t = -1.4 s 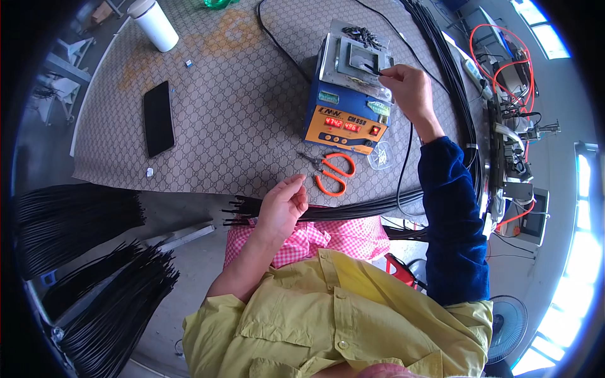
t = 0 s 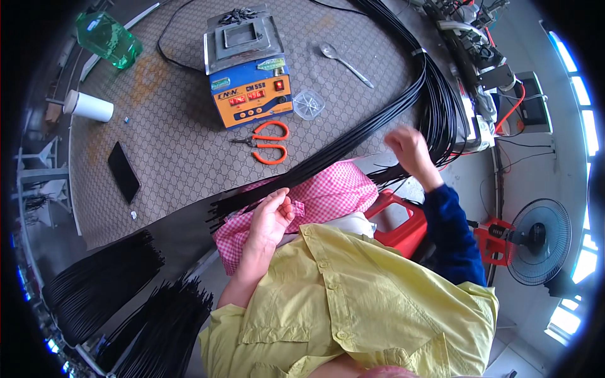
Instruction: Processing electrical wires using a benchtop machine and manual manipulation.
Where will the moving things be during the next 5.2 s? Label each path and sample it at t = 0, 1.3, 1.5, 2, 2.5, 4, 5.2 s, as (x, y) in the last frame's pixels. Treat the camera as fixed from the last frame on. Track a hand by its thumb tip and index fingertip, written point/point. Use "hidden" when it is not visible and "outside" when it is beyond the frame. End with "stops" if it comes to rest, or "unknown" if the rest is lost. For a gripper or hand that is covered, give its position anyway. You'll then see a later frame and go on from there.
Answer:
black cable: hidden (326, 179) (292, 200) (282, 205) (281, 219) (282, 198) (278, 193)
left hand: (281, 194)/(285, 189) (246, 207)/(258, 197) (250, 209)/(263, 199) (240, 222)/(255, 211) (269, 219)/(274, 211) (266, 196)/(272, 190) (260, 191)/(264, 186)
right hand: (389, 144)/(390, 143) (414, 142)/(415, 136) (348, 171)/(341, 156) (310, 199)/(310, 195) (290, 224)/(284, 212) (290, 194)/(292, 207) (288, 195)/(288, 199)

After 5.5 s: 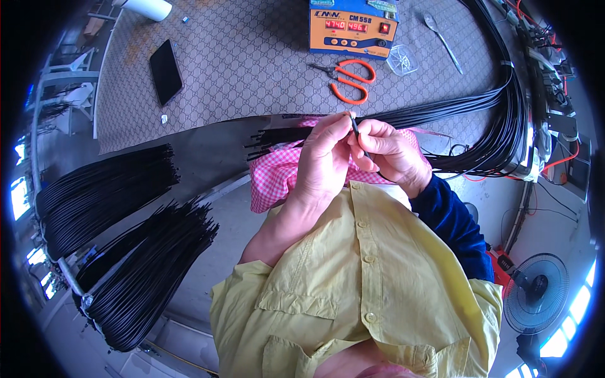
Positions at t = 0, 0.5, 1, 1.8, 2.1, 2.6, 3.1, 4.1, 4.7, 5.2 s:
black cable: (355, 129) (354, 126) (352, 124) (351, 124) (348, 124) (351, 124) (350, 126) (355, 122) (358, 122) (363, 117)
left hand: (338, 119)/(352, 118) (340, 124)/(341, 116) (335, 117)/(337, 110) (322, 110)/(340, 116) (318, 109)/(337, 111) (319, 108)/(337, 113) (324, 111)/(337, 120) (326, 112)/(344, 121) (332, 113)/(348, 123) (338, 111)/(354, 118)
right hand: (366, 134)/(356, 140) (359, 138)/(363, 137) (357, 134)/(360, 135) (355, 135)/(357, 134) (353, 136)/(357, 134) (362, 126)/(360, 141) (364, 130)/(359, 142) unknown

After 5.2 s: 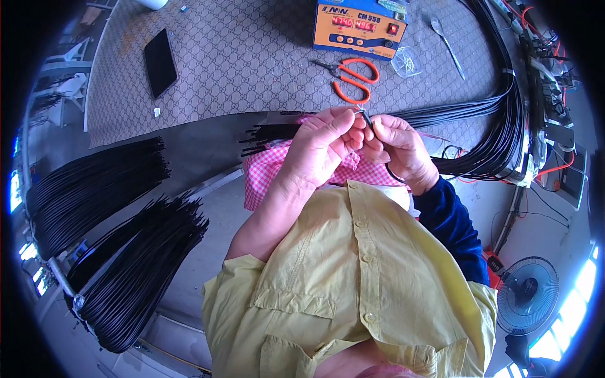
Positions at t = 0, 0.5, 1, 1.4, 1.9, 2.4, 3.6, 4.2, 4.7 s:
black cable: (367, 119) (363, 116) (362, 114) (378, 104) (423, 67) (423, 65) outside outside outside
left hand: (342, 112)/(357, 120) (345, 113)/(351, 108) (344, 111)/(350, 106) (348, 102)/(357, 102) unknown
right hand: (381, 118)/(367, 135) (375, 120)/(365, 129) (373, 121)/(364, 126) (388, 111)/(385, 106) (430, 72)/(430, 69) (433, 67)/(431, 67) outside outside outside

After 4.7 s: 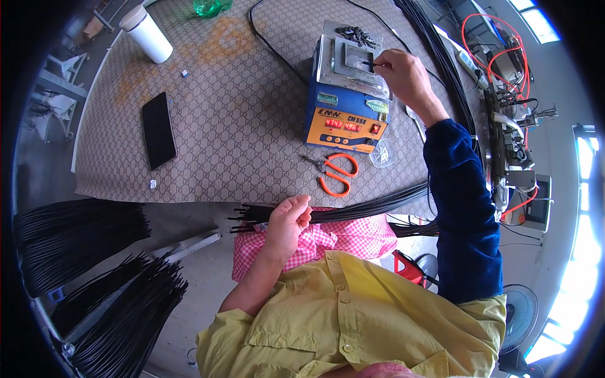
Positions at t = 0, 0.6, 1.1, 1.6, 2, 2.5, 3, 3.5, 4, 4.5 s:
black cable: (373, 64) (374, 63) (374, 61) (369, 60) (367, 62) (367, 62) (368, 61) (369, 59) (415, 158) (403, 168)
right hand: (379, 66)/(379, 62) (378, 63)/(379, 58) (383, 59)/(383, 56) (375, 49)/(382, 52) (373, 51)/(378, 53) (371, 51)/(376, 52) (372, 50)/(378, 50) (373, 51)/(377, 52) (389, 90)/(379, 91) (382, 115)/(374, 109)

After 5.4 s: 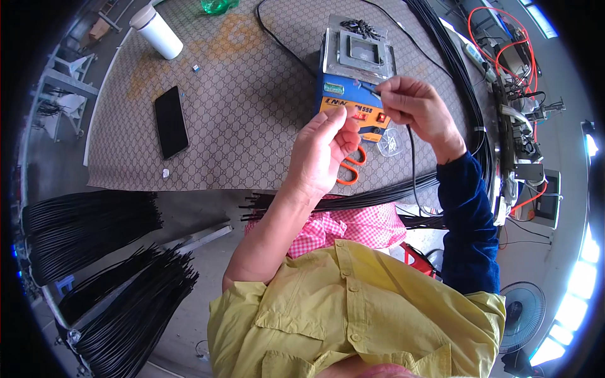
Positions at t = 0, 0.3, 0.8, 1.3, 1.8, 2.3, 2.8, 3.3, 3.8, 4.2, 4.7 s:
black cable: (413, 156) (428, 140) (426, 122) (426, 121) (442, 138) (434, 136) (433, 140) (441, 170) (446, 202) (445, 215) (402, 229)
left hand: (338, 109)/(352, 111) (332, 134)/(342, 134) (325, 147)/(334, 145) (325, 147)/(332, 147) (324, 148)/(332, 147) (326, 144)/(335, 142) unknown
right hand: (386, 94)/(378, 92) (389, 65)/(387, 63) (385, 55)/(385, 51) (381, 51)/(381, 49) (390, 59)/(385, 56) (390, 75)/(380, 78) (390, 78)/(377, 84) (402, 100)/(391, 97) (414, 137)/(409, 133) (420, 165)/(415, 158) (406, 229)/(410, 226)

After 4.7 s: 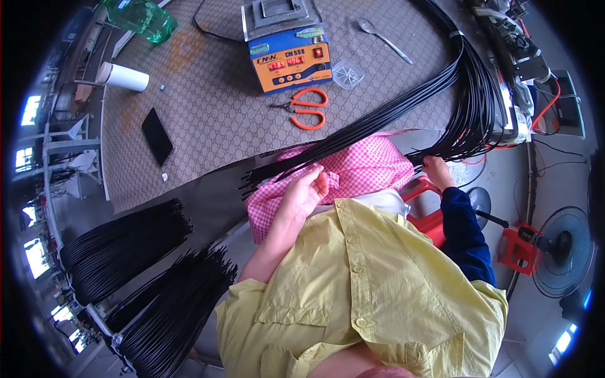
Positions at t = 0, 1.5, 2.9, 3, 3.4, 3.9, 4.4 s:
black cable: hidden (296, 172) (299, 158) (298, 157) (304, 153) stops
left hand: (315, 168)/(321, 167) (265, 174)/(277, 164) (278, 147)/(286, 145) (277, 145)/(285, 144) (286, 150)/(289, 146) stops
right hand: (423, 167)/(426, 164) (318, 176)/(318, 170) (309, 165)/(310, 169) (309, 165)/(310, 168) (319, 155)/(318, 163) (320, 153)/(314, 162) (320, 159)/(322, 158)

